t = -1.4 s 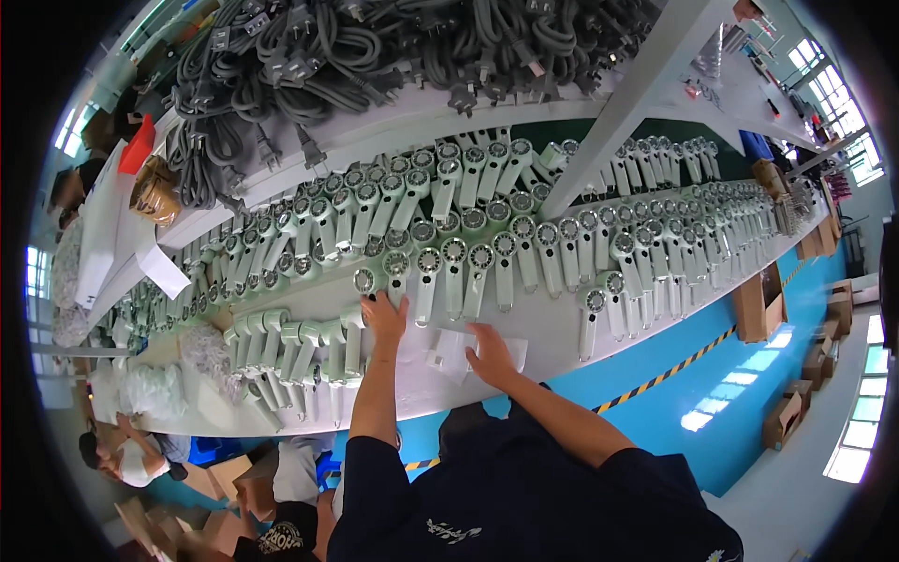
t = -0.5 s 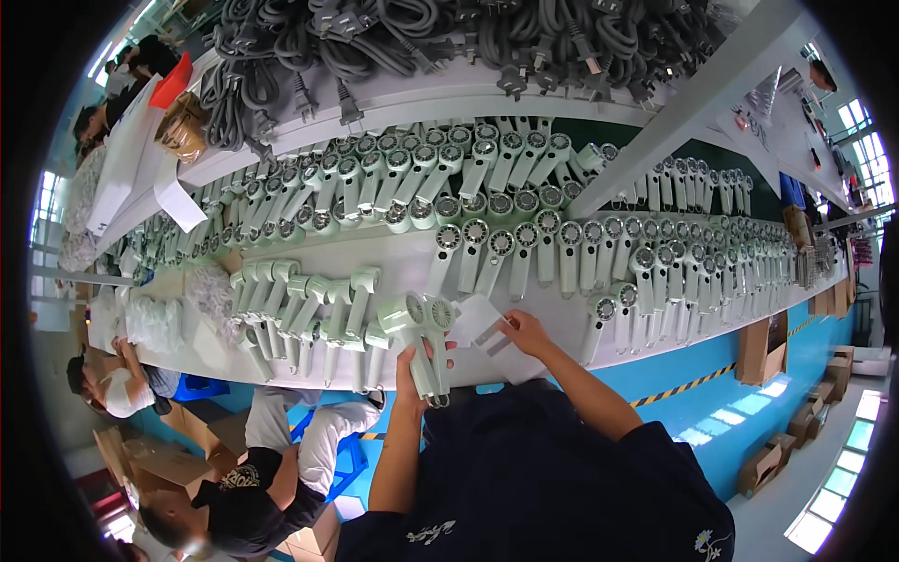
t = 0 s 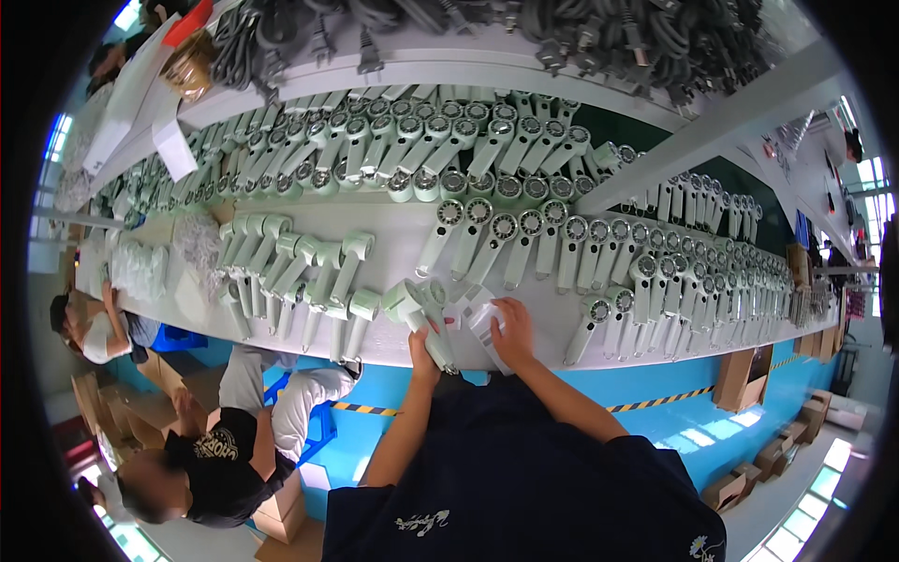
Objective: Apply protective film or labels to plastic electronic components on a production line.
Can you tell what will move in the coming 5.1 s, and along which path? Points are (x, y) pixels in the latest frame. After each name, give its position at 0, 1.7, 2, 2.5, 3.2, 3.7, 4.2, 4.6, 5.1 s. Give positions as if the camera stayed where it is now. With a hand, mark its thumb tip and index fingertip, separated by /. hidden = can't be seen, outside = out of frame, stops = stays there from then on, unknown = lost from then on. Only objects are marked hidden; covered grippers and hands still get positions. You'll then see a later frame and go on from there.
mint green handheld fan: (419, 320) (405, 310) (402, 296) (466, 305) (512, 366) (495, 376) (487, 365) (479, 360) (502, 368)
mint green handheld fan: (437, 312) (425, 300) (421, 294) (485, 299) (504, 322) (513, 334) (515, 334) (514, 333) (507, 336)
white label backing strip: (482, 320) (461, 327) (453, 319) stops
left hand: (422, 328)/(434, 328) (389, 302)/(413, 299) (391, 286)/(412, 288) (486, 312)/(504, 321) (527, 319)/(542, 340) (509, 368)/(509, 354) (507, 365)/(495, 350) (505, 380)/(491, 350) (511, 385)/(492, 364)
right hand: (493, 320)/(494, 302) (468, 318)/(470, 313) (489, 339)/(492, 335) (473, 373)/(474, 370) (521, 321)/(524, 318) (526, 310)/(529, 306) (525, 312)/(529, 308) (526, 308)/(530, 305) (539, 307)/(534, 313)

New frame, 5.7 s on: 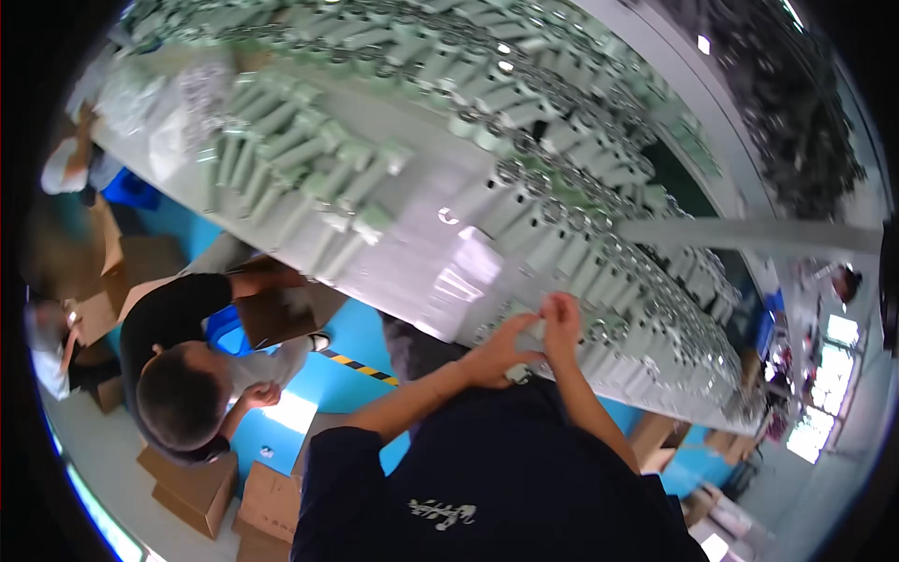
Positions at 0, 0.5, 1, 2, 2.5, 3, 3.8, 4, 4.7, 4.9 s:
left hand: (511, 377)/(543, 359) (519, 368)/(546, 341) (518, 366)/(542, 344) (513, 370)/(542, 344) (520, 370)/(541, 343) (520, 368)/(541, 345) stops
right hand: (547, 301)/(550, 297) (568, 300)/(567, 296) (560, 338)/(559, 332) (547, 332)/(550, 329) (546, 332)/(551, 327) (561, 318)/(565, 318) (528, 367)/(529, 361) stops

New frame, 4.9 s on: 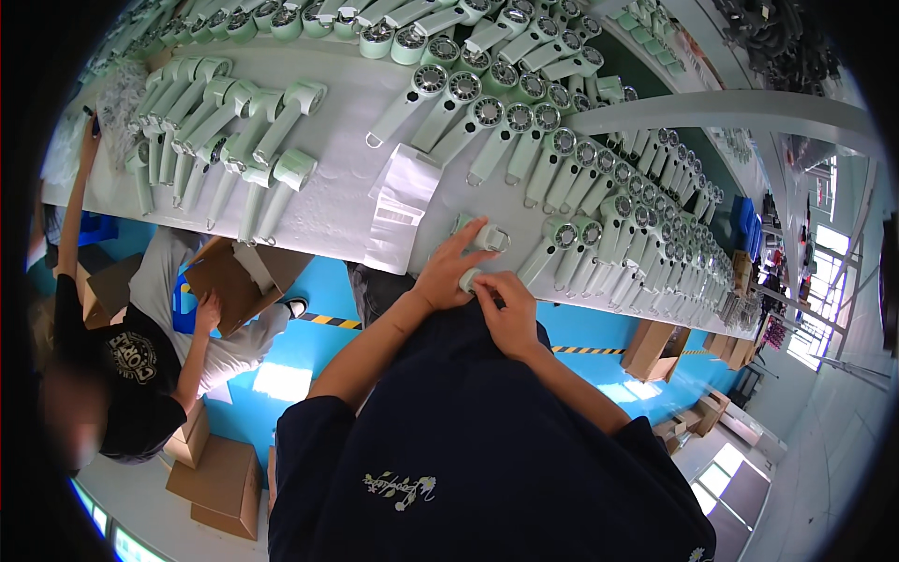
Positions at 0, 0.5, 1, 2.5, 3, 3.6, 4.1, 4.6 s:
mint green handheld fan: (471, 280) (469, 283) (468, 281) (332, 154) (317, 138) (318, 141) (343, 140) (290, 168)
mint green handheld fan: (485, 236) (485, 238) (486, 237) (386, 164) (362, 151) (353, 141) (351, 185) (331, 183)
left hand: (479, 280)/(496, 255) (478, 284)/(496, 258) (481, 280)/(494, 253) (338, 158)/(326, 142) (320, 169)/(315, 145) (302, 172)/(304, 144) (329, 157)/(327, 149) (288, 193)/(279, 162)
right hand: (479, 288)/(480, 280) (477, 290)/(477, 281) (479, 280)/(499, 256) (405, 168)/(424, 150) (376, 169)/(402, 160) (351, 168)/(384, 161) (352, 206)/(362, 197) (319, 231)/(347, 206)

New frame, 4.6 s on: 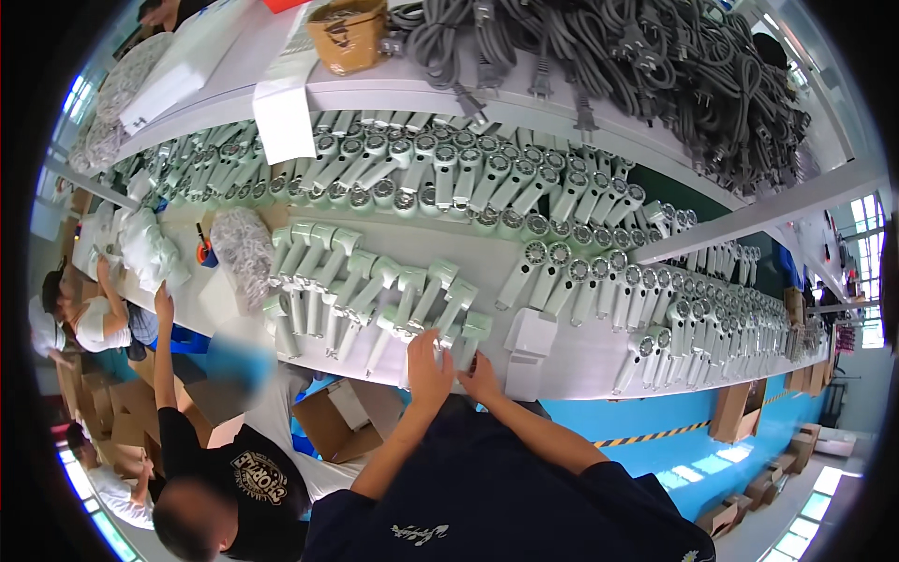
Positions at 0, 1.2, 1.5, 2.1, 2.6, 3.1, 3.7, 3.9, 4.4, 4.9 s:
mint green handheld fan: (444, 334) (434, 352) stops
white label backing strip: (528, 350) (596, 369) (627, 386) (622, 372) (610, 373) (597, 367) (596, 345) stops
mint green handheld fan: (521, 273) (521, 273) (521, 273) (521, 273) (521, 273) (521, 273) (521, 273) (528, 261) (565, 358) (550, 390)
mint green handheld fan: (548, 275) (548, 275) (548, 275) (548, 275) (548, 275) (548, 275) (548, 275) (551, 264) (568, 338) (548, 364)
left hand: (445, 353)/(436, 330) (572, 367)/(551, 345) (589, 365)/(584, 353) (608, 380)/(579, 347) (600, 381)/(580, 351) (599, 375)/(591, 345) (537, 287)/(517, 271) (535, 284)/(517, 270) (540, 336)/(547, 350) (540, 369)/(552, 377)
right hand: (455, 374)/(473, 352) (587, 345)/(575, 345) (628, 383)/(631, 355) (618, 381)/(620, 367) (613, 381)/(617, 373) (623, 384)/(625, 380) (635, 392)/(636, 391) unknown

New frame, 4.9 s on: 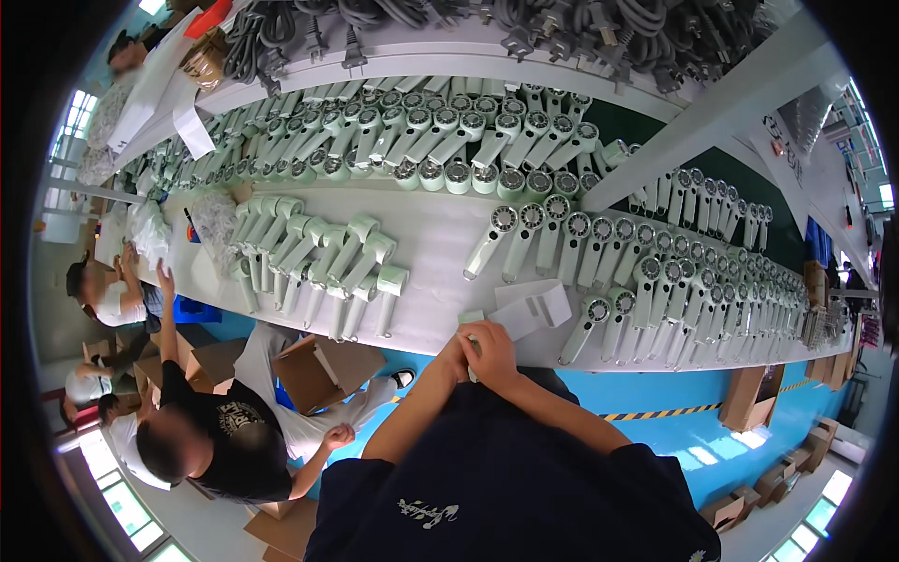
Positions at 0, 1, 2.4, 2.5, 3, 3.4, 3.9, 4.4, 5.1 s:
mint green handheld fan: (472, 351) hidden (457, 354) (456, 354) (451, 354) stops
mint green handheld fan: (472, 322) hidden (456, 320) stops
left hand: (479, 329)/(496, 339) (479, 361)/(470, 326) (496, 358)/(497, 332) stops
right hand: (464, 340)/(469, 334) (452, 318)/(457, 314) (486, 325)/(490, 318) (485, 328)/(488, 321) (481, 328)/(484, 321) (480, 327)/(484, 320) (479, 326)/(482, 319) (479, 323)/(483, 318) (493, 351)/(495, 346)

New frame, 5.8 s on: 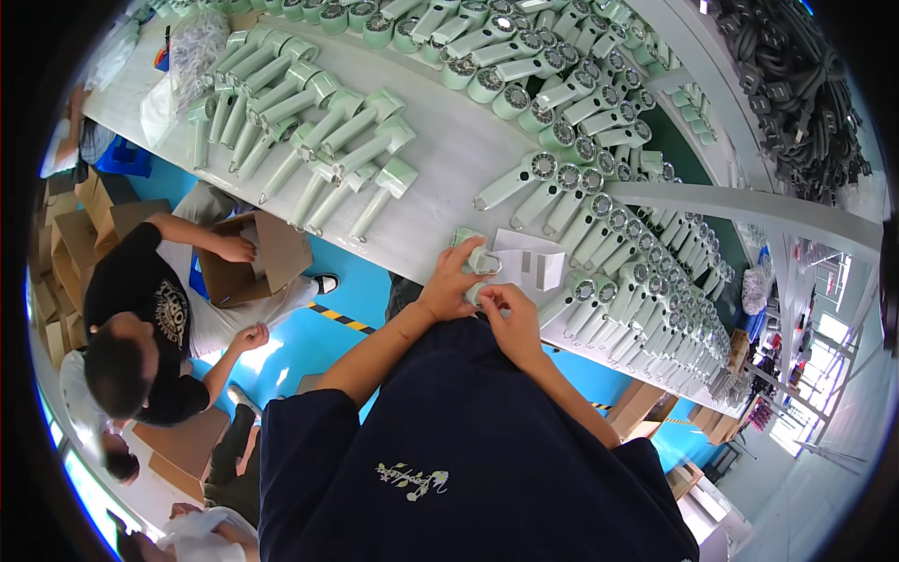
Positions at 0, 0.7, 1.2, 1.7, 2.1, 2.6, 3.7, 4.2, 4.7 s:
mint green handheld fan: (476, 294) (477, 293) (477, 292) (477, 292) (474, 303) (425, 280) (411, 215) stops
mint green handheld fan: (478, 254) (477, 255) (478, 253) (477, 253) (474, 262) (490, 236) (440, 224) stops
mint green handheld fan: (517, 180) (517, 180) (517, 180) (517, 180) (517, 180) (517, 180) (517, 180) (517, 180) (500, 164)
mint green handheld fan: (548, 195) (548, 195) (548, 195) (548, 195) (548, 195) (548, 195) (548, 195) (548, 195) (532, 167)
left hand: (484, 301)/(494, 273) (485, 302)/(496, 273) (487, 299)/(495, 272) (486, 300)/(495, 274) (480, 308)/(493, 283) (435, 291)/(434, 264) (399, 257)/(403, 223) (522, 217)/(520, 191) (515, 195)/(499, 181)
right hand: (484, 299)/(487, 293) (485, 298)/(488, 291) (484, 299)/(486, 293) (491, 289)/(510, 265) (514, 251)/(492, 259) (486, 232)/(482, 230) (410, 251)/(434, 234) (528, 302)/(538, 290) (531, 275)/(534, 257)

